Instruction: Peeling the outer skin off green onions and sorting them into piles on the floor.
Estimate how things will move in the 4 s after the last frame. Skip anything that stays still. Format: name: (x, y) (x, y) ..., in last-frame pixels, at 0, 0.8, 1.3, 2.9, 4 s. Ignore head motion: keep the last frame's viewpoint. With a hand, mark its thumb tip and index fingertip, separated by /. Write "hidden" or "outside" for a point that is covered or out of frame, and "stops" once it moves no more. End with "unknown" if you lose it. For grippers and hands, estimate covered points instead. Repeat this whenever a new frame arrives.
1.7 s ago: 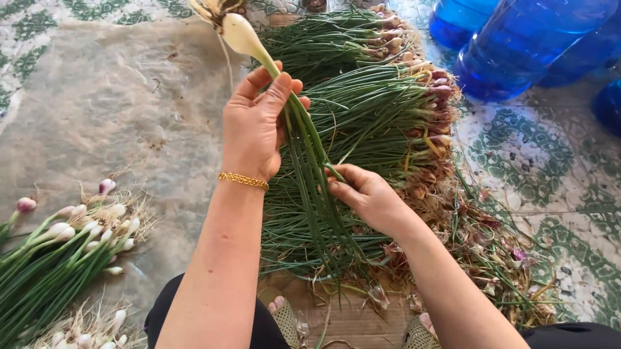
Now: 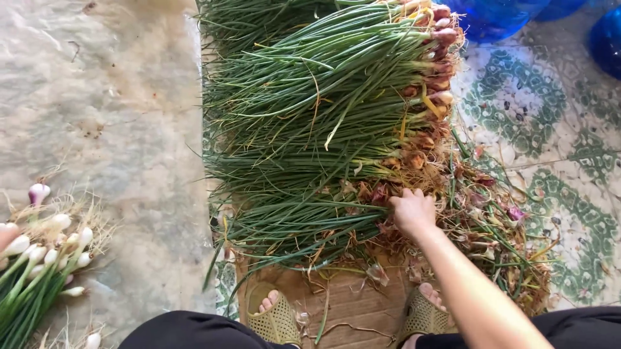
green onion with small white bulb: (374, 208) (403, 204) (376, 207) (6, 265) hidden
right hand: (393, 214)/(391, 209) (530, 154)/(520, 149) (450, 188)/(441, 169) (375, 188)/(381, 171) (390, 184)/(393, 181)

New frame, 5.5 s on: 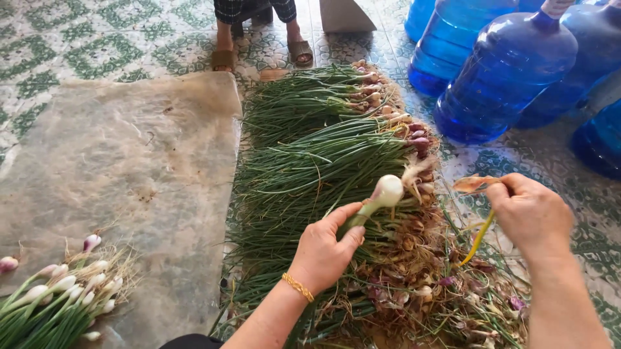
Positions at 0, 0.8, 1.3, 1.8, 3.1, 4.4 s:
green onion with large pink-streaked bulb: (361, 218) (380, 239) (385, 245) (418, 230) (377, 236) (366, 234)
left hand: (358, 234)/(362, 207) (341, 200)/(348, 199) (374, 223)/(383, 231) (365, 259)/(374, 253) (388, 259)/(377, 217) (362, 242)/(362, 202)
right hand: (499, 184)/(496, 189) (402, 207)/(399, 196) (407, 202)/(403, 192) (465, 182)/(459, 169) (378, 194)/(399, 189) (392, 194)/(385, 207)

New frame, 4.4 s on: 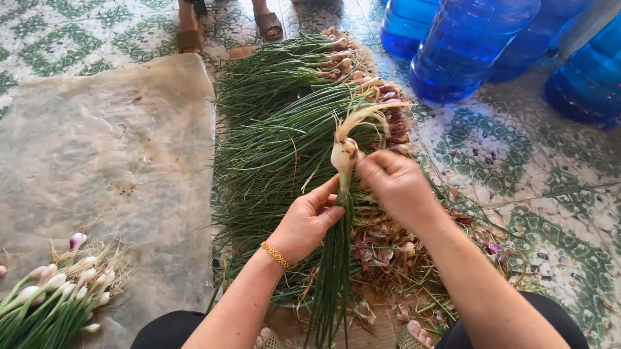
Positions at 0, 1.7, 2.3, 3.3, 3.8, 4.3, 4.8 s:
green onion with large pink-streaked bulb: (343, 204) (317, 177) (331, 182) (292, 165) (292, 162) (271, 151) (278, 156)
left hand: (341, 212)/(338, 174) (307, 177)/(312, 154) (321, 185)/(326, 160) (289, 171)/(281, 145) (288, 166)/(271, 127) (267, 152)/(248, 114) (278, 159)/(261, 118)
right hand: (363, 162)/(357, 175) (439, 228)/(449, 229) (334, 196)/(338, 191) (515, 214)/(512, 208) (330, 210)/(324, 201) (445, 189)/(442, 181) (321, 208)/(318, 204)

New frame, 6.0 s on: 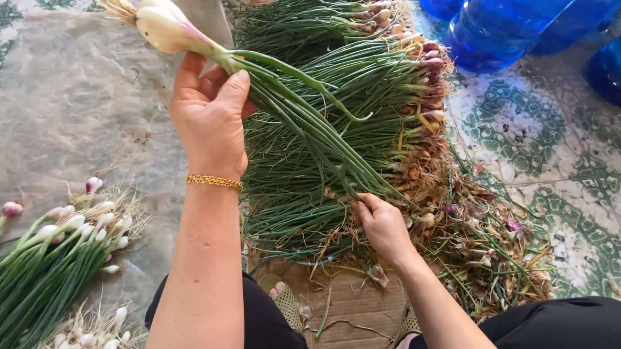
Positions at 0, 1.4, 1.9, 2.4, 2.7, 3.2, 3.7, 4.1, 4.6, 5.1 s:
green onion with large pink-streaked bulb: (262, 82) (87, 82) (99, 162) (106, 203) hidden hidden hidden hidden hidden hidden
green onion with oval yellowish-white bulb: hidden hidden hidden (377, 171) (372, 153) (410, 167) (407, 180) (419, 187) (424, 193) (399, 177)
thin green onion with small pinkish bulb: hidden hidden hidden (373, 173) (367, 149) (390, 155) (374, 165) (355, 156) (342, 148) hidden
left hand: (242, 75)/(209, 38) (24, 65)/(45, 73) unknown
right hand: (357, 204)/(351, 200) (421, 198)/(412, 200) (408, 200)/(407, 193) (404, 177)/(402, 179) (415, 161)/(413, 153) (474, 154)/(484, 102) (402, 154)/(406, 148) (413, 154)/(417, 153) (411, 163)/(404, 160) (412, 139)/(409, 140)

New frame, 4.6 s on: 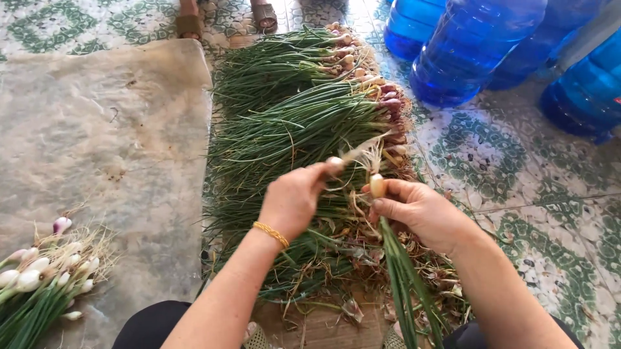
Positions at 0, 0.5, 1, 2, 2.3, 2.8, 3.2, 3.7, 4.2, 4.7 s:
green onion with oval yellowish-white bulb: (386, 233) (363, 216) (346, 205) (344, 212) (346, 210) (342, 207) (350, 214) (332, 189) (325, 191) (328, 186)
left hand: (320, 186)/(330, 169) (337, 196)/(326, 201) (352, 214)/(346, 197) (348, 209)/(359, 193) (347, 209)/(355, 193) (343, 213)/(349, 197) (348, 224)/(353, 210) (328, 191)/(339, 180) (325, 180)/(329, 168) (325, 179)/(338, 168)
right hand: (371, 203)/(366, 200) (372, 179)/(371, 179) (353, 196)/(354, 195) (378, 198)/(376, 164) (379, 180)/(375, 177) (364, 193)/(355, 178) (392, 174)/(389, 175) (449, 206)/(451, 169) (391, 154)/(397, 120) (488, 137)/(479, 124)

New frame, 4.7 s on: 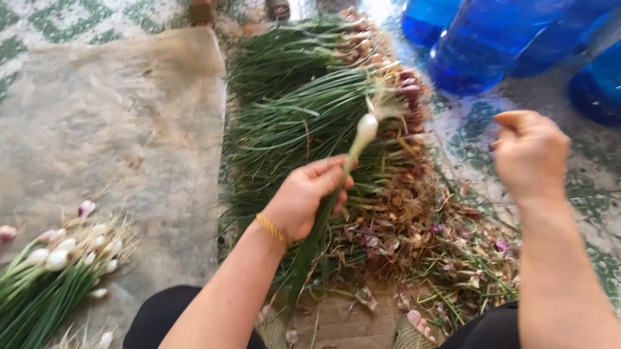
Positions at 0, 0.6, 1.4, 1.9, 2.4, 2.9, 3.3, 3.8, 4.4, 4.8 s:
green onion with oval yellowish-white bulb: (342, 179) (281, 148) (264, 140) (119, 207) (28, 249) hidden hidden hidden hidden hidden
thin green onion with small pinkish bulb: hidden hidden hidden (290, 222) (301, 200) (313, 197) (357, 186) (355, 181) (353, 173) (309, 157)
left hand: (339, 172)/(351, 162) (260, 112)/(268, 93) (231, 106)/(228, 89) unknown
right hand: (508, 131)/(499, 118) (347, 211)/(341, 205) (342, 231)/(338, 225) (382, 226)/(378, 225) (342, 182)/(346, 180) (381, 169)/(383, 177) (390, 151)/(388, 152) (364, 172)/(360, 171) (387, 177)/(376, 179) (401, 248)/(404, 255)

